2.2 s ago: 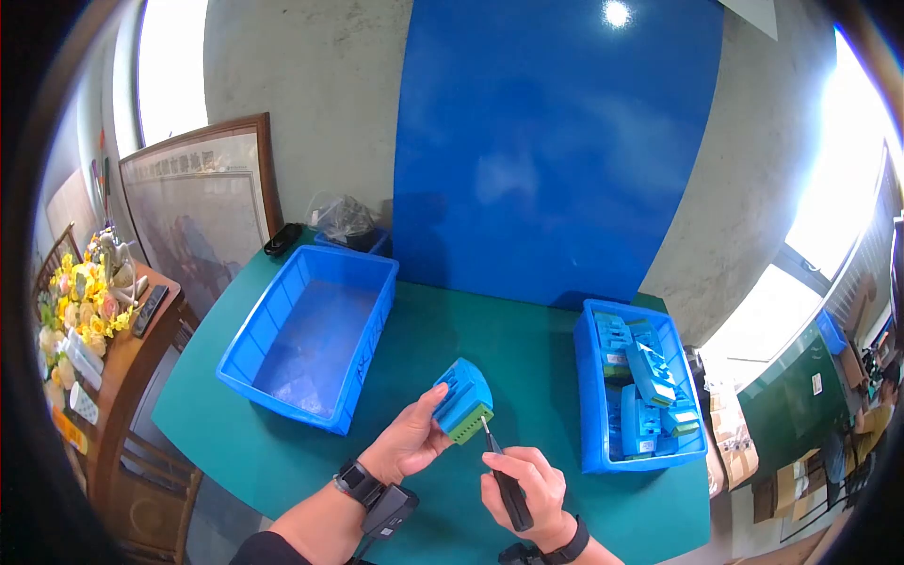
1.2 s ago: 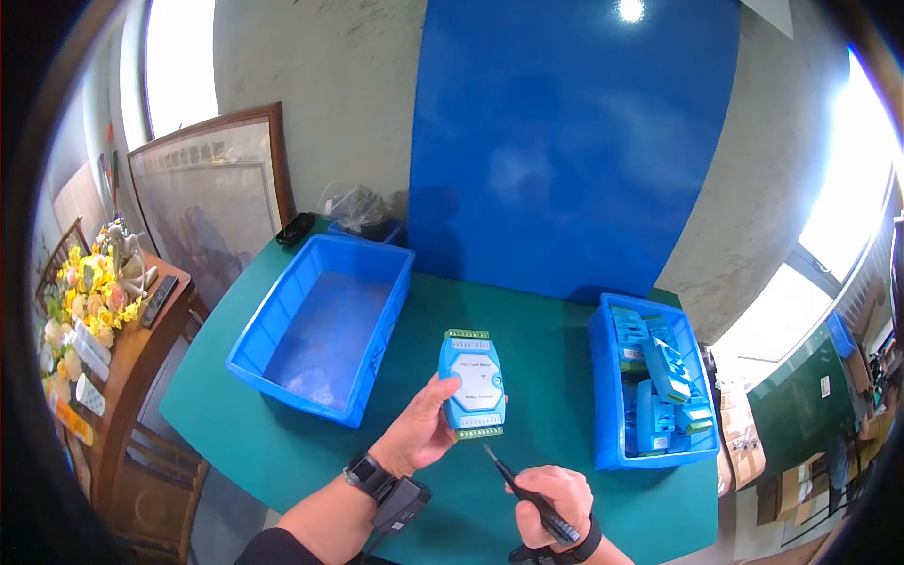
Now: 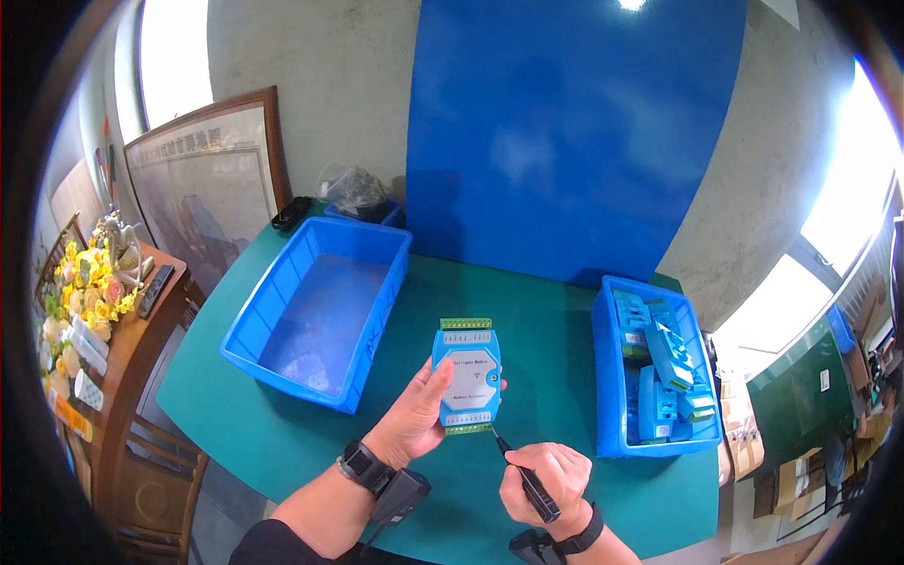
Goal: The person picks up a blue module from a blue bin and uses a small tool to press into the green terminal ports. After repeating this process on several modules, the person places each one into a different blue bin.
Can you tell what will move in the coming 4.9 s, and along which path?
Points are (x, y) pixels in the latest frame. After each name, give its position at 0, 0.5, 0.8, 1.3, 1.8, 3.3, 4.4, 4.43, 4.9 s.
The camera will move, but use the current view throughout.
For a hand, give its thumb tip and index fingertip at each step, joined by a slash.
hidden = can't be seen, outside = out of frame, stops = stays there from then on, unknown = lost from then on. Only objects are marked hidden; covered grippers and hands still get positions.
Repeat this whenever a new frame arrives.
blue module with green terminals: (468, 376) (491, 413) (496, 414) (499, 417) (497, 409) (329, 277) (320, 277) stops
blue module with green terminals: (670, 356) (670, 356) (670, 356) (670, 356) (670, 356) (670, 356) (672, 360) (672, 358) (661, 326)
small black hand tool: (527, 477) (576, 462) (561, 455) (542, 457) (552, 469) (558, 422) (562, 429) stops
left hand: (444, 358)/(480, 349) (460, 360)/(512, 388) (466, 367)/(513, 391) (477, 387)/(511, 387) (483, 415)/(508, 382) (342, 299)/(322, 258) (688, 345)/(643, 317) (693, 347)/(645, 322) (680, 311)/(668, 308)
right hand: (512, 464)/(516, 460) (549, 450)/(577, 445) (537, 441)/(558, 436) (518, 454)/(531, 445) (531, 477)/(543, 457) (548, 419)/(559, 403) (545, 410)/(557, 392) (541, 412)/(554, 392) (554, 419)/(563, 403)

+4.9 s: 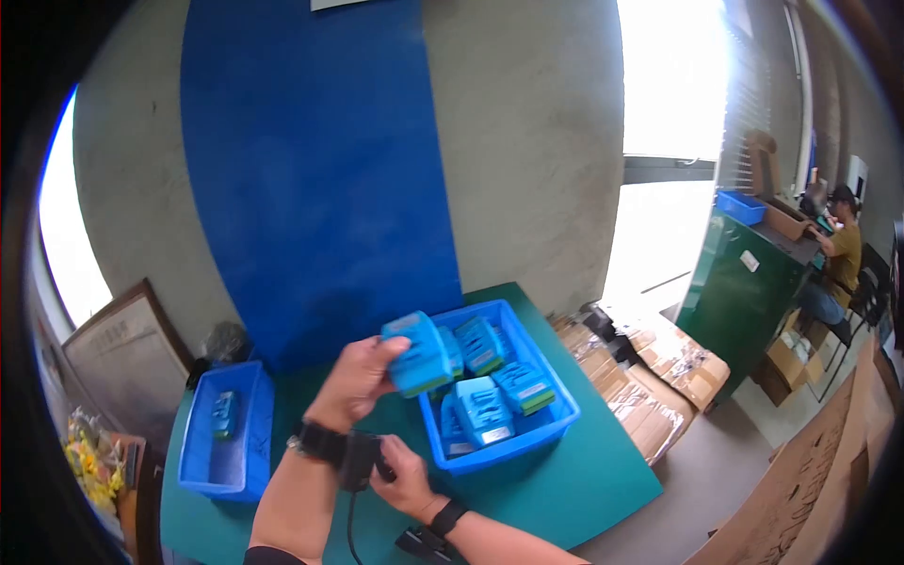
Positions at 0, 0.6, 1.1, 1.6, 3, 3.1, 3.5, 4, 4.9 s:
blue module with green terminals: (418, 353) (314, 442) (323, 446) (324, 448) (320, 447) (321, 446) (298, 429) (323, 442) (333, 448)
small black hand tool: (383, 468) (369, 454) (360, 487) (347, 492) (370, 479) (371, 479) (373, 486) (357, 477) (359, 484)
left hand: (403, 339)/(413, 337) (280, 426)/(310, 424) (287, 429)/(313, 431) (291, 432)/(314, 431) (293, 436)/(310, 429) (297, 439)/(310, 426) (278, 435)/(287, 420) (314, 457)/(301, 432) (311, 461)/(306, 437)
right hand: (366, 459)/(369, 445) (355, 458)/(360, 441) (344, 490)/(355, 477) (335, 496)/(340, 482) (354, 477)/(364, 470) (355, 478)/(365, 471) (361, 489)/(371, 479) (349, 483)/(353, 466) (348, 487)/(355, 477)

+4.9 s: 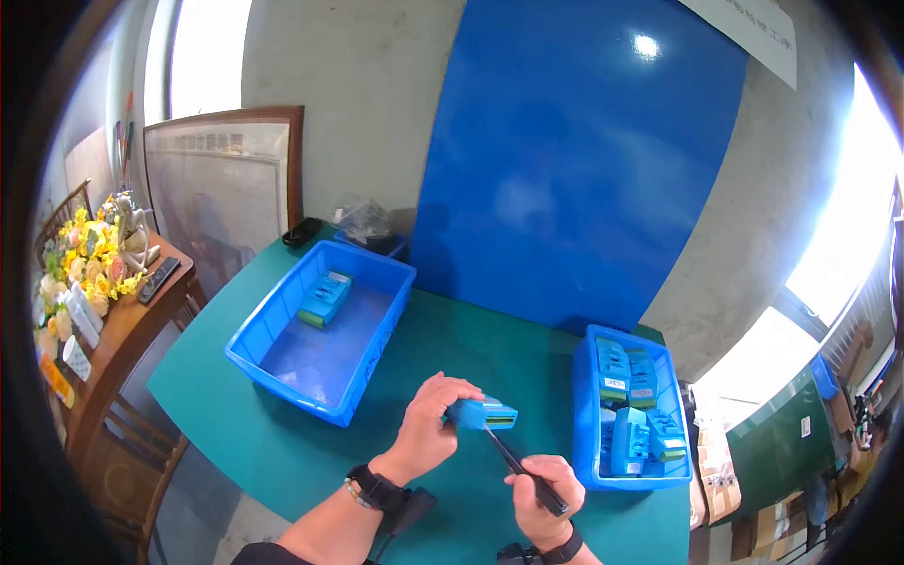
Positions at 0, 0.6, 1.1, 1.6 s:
blue module with green terminals: (482, 414) (434, 345) (345, 298) (356, 305)
small black hand tool: (528, 476) (546, 443) (538, 440) (537, 436)
left hand: (455, 420)/(479, 398) (398, 356)/(400, 334) (348, 292)/(334, 271) (352, 298)/(341, 286)
right hand: (513, 474)/(528, 466) (552, 432)/(542, 437) (545, 426)/(535, 434) (545, 424)/(535, 432)

